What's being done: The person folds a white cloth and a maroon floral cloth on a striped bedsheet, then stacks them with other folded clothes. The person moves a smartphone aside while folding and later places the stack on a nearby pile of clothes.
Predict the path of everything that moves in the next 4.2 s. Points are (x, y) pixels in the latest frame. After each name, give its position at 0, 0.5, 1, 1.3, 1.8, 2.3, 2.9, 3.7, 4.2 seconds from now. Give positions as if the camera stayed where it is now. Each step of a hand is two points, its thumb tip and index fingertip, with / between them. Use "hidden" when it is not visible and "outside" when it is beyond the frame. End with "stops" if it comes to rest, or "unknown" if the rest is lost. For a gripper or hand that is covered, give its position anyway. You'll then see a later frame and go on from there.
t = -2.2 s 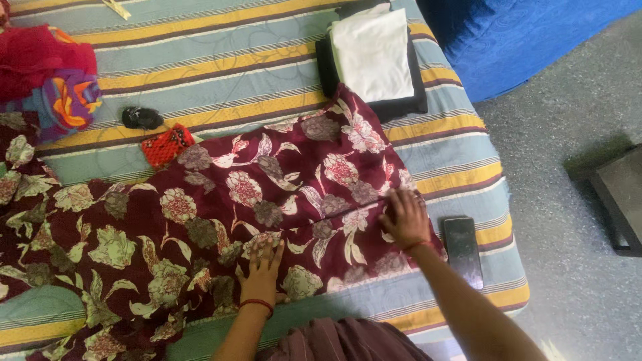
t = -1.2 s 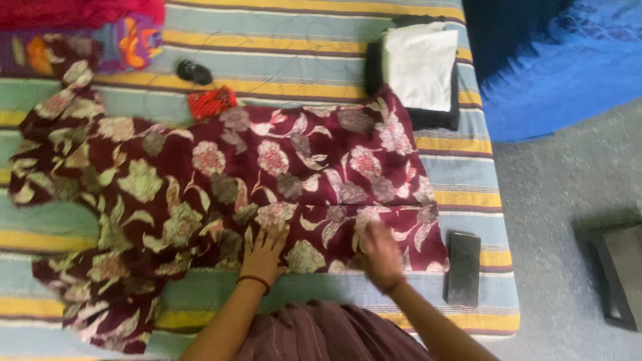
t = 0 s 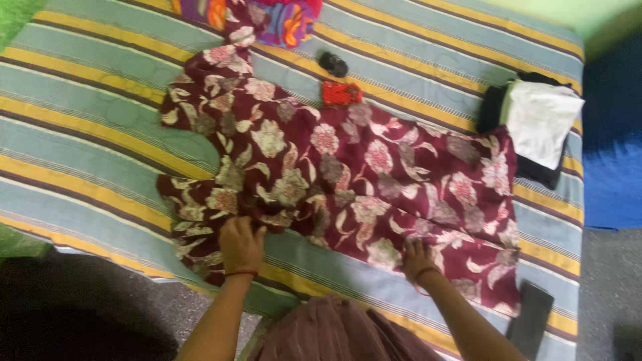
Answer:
left hand: (262, 230)/(245, 218) (199, 239)/(190, 246) (148, 243)/(159, 248) (171, 214)/(161, 217) (143, 184)/(139, 192) (129, 193)/(133, 202) (178, 280)/(177, 279) (155, 201)/(132, 192) (146, 177)/(148, 185)
right hand: (396, 266)/(404, 244) (348, 249)/(358, 229) (334, 242)/(344, 219) (335, 245)/(345, 222) (335, 251)/(345, 224) (336, 247)/(345, 222) (338, 242)/(345, 218) (336, 243)/(344, 221) (338, 248)/(344, 223)

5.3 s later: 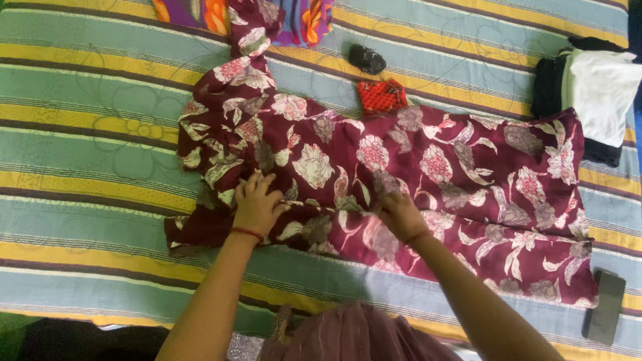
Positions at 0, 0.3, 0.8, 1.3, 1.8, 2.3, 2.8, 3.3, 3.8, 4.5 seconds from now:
left hand: (285, 209)/(280, 200) (271, 216)/(256, 189) (197, 235)/(198, 240) (194, 239)/(154, 244) (341, 255)/(350, 224) (320, 264)/(320, 229) (241, 186)/(235, 180) (171, 157)/(159, 150) (170, 156)/(167, 154) (270, 204)/(276, 198)
right hand: (377, 215)/(376, 208) (357, 257)/(351, 241) (346, 251)/(335, 230) (369, 244)/(364, 228) (409, 256)/(411, 225) (408, 251)/(412, 214) (371, 250)/(359, 223) (373, 247)/(362, 221) (377, 245)/(363, 221) (366, 236)/(362, 220)

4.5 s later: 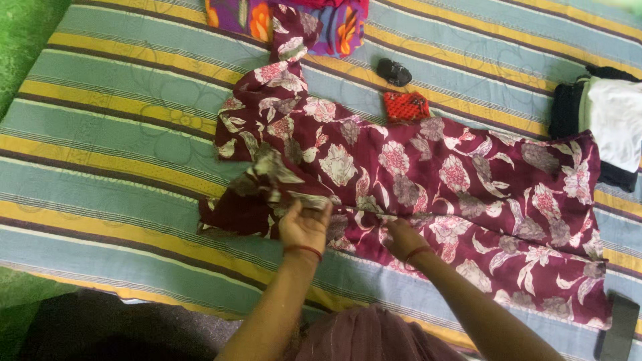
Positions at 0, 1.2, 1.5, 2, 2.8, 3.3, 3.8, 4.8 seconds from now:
maroon floral dress: (393, 195) (387, 185) (388, 189) (391, 192) (391, 192) (374, 195) (375, 191) (396, 183)
left hand: (297, 199)/(302, 194) (272, 195)/(280, 188) (241, 199)/(262, 194) (213, 206)/(227, 205) (326, 207)/(319, 180) (355, 257)/(360, 228) (411, 245)/(414, 216) (439, 155)/(435, 127)
right hand: (383, 242)/(380, 226) (265, 139)/(252, 133) (326, 211)/(317, 212) (358, 217)/(346, 203) (393, 233)/(402, 205) (476, 285)/(495, 264) (547, 224)/(555, 216) (585, 190)/(583, 186)

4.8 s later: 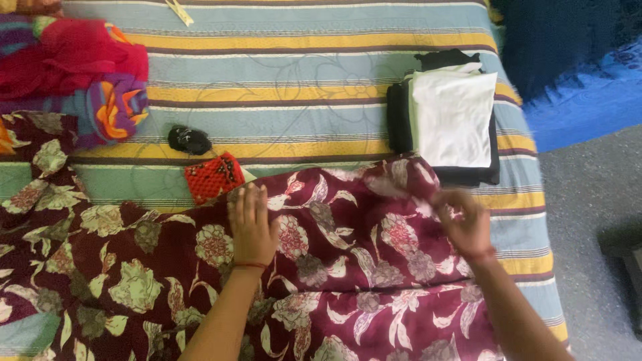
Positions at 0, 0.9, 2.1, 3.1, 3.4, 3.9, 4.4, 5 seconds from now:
maroon floral dress: (221, 286) (221, 273) (228, 271) (230, 277) (229, 275) (236, 276) (226, 280) (221, 281)
left hand: (281, 217)/(264, 188) (247, 219)/(234, 191) (374, 292)/(404, 267) (408, 281)/(413, 275) (410, 275)/(410, 260) (375, 266)/(368, 238) (334, 285)/(320, 250) (310, 264)/(281, 241)
right hand: (436, 212)/(433, 208) (414, 121)/(417, 117) (449, 272)/(444, 269) (457, 255)/(462, 248) (457, 255)/(464, 248) (445, 288)/(441, 274) (398, 303)/(401, 288) (394, 320)/(396, 300)

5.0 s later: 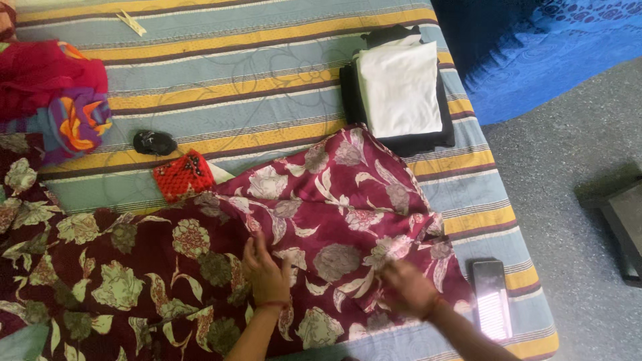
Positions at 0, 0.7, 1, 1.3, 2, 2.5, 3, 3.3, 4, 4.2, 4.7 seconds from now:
maroon floral dress: (203, 279) (201, 275) (195, 273) (196, 273) (202, 268) (205, 303) (212, 303) (207, 311) (221, 295) (218, 294) (224, 291)
left hand: (290, 252)/(259, 233) (257, 213)/(233, 211) (244, 194)/(221, 195) (252, 190)/(240, 169) (206, 209)/(198, 194) (214, 285)/(216, 276) (221, 303)/(227, 294) (249, 292)/(238, 262) (397, 228)/(409, 201) (402, 254)/(416, 227) (375, 295)/(389, 262)
right hand: (377, 294)/(378, 275) (374, 152)/(367, 147) (373, 128)/(372, 121) (384, 112)/(384, 106) (415, 131)/(407, 123) (452, 223)/(445, 213) (439, 271)/(437, 260) (437, 238)/(432, 223) (387, 257)/(384, 244) (380, 242)/(384, 220) (459, 252)/(462, 244)

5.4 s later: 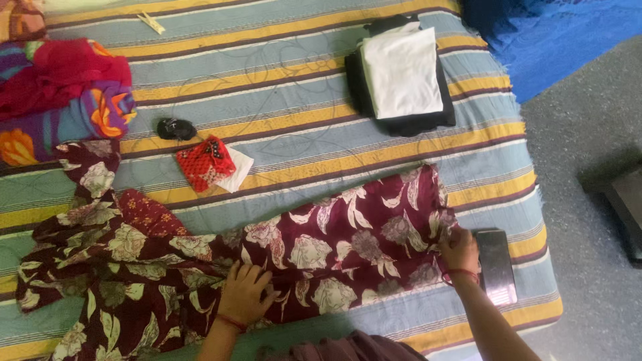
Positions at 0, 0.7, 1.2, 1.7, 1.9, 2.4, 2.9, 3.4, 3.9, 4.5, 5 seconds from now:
maroon floral dress: (241, 279) (228, 276) (230, 280) (235, 274) (239, 273) (237, 276) (234, 285) (231, 286) (186, 297) (223, 288) (230, 286)
left hand: (275, 288)/(269, 270) (316, 267)/(293, 223) (314, 270)/(294, 224) (266, 308)/(244, 278) (245, 321)/(218, 295) (207, 327)/(185, 302) (132, 282)/(111, 268) (119, 230)/(111, 220) outside outside (177, 316)/(174, 290)
right hand: (440, 236)/(452, 227) (373, 206)/(385, 177) (392, 200)/(406, 174) (375, 251)/(375, 223) (374, 247)/(374, 219) (351, 248)/(346, 230) (263, 293)/(251, 285) (208, 292)/(190, 275) (201, 293)/(187, 288) (233, 297)/(214, 285) (294, 279)/(294, 256)

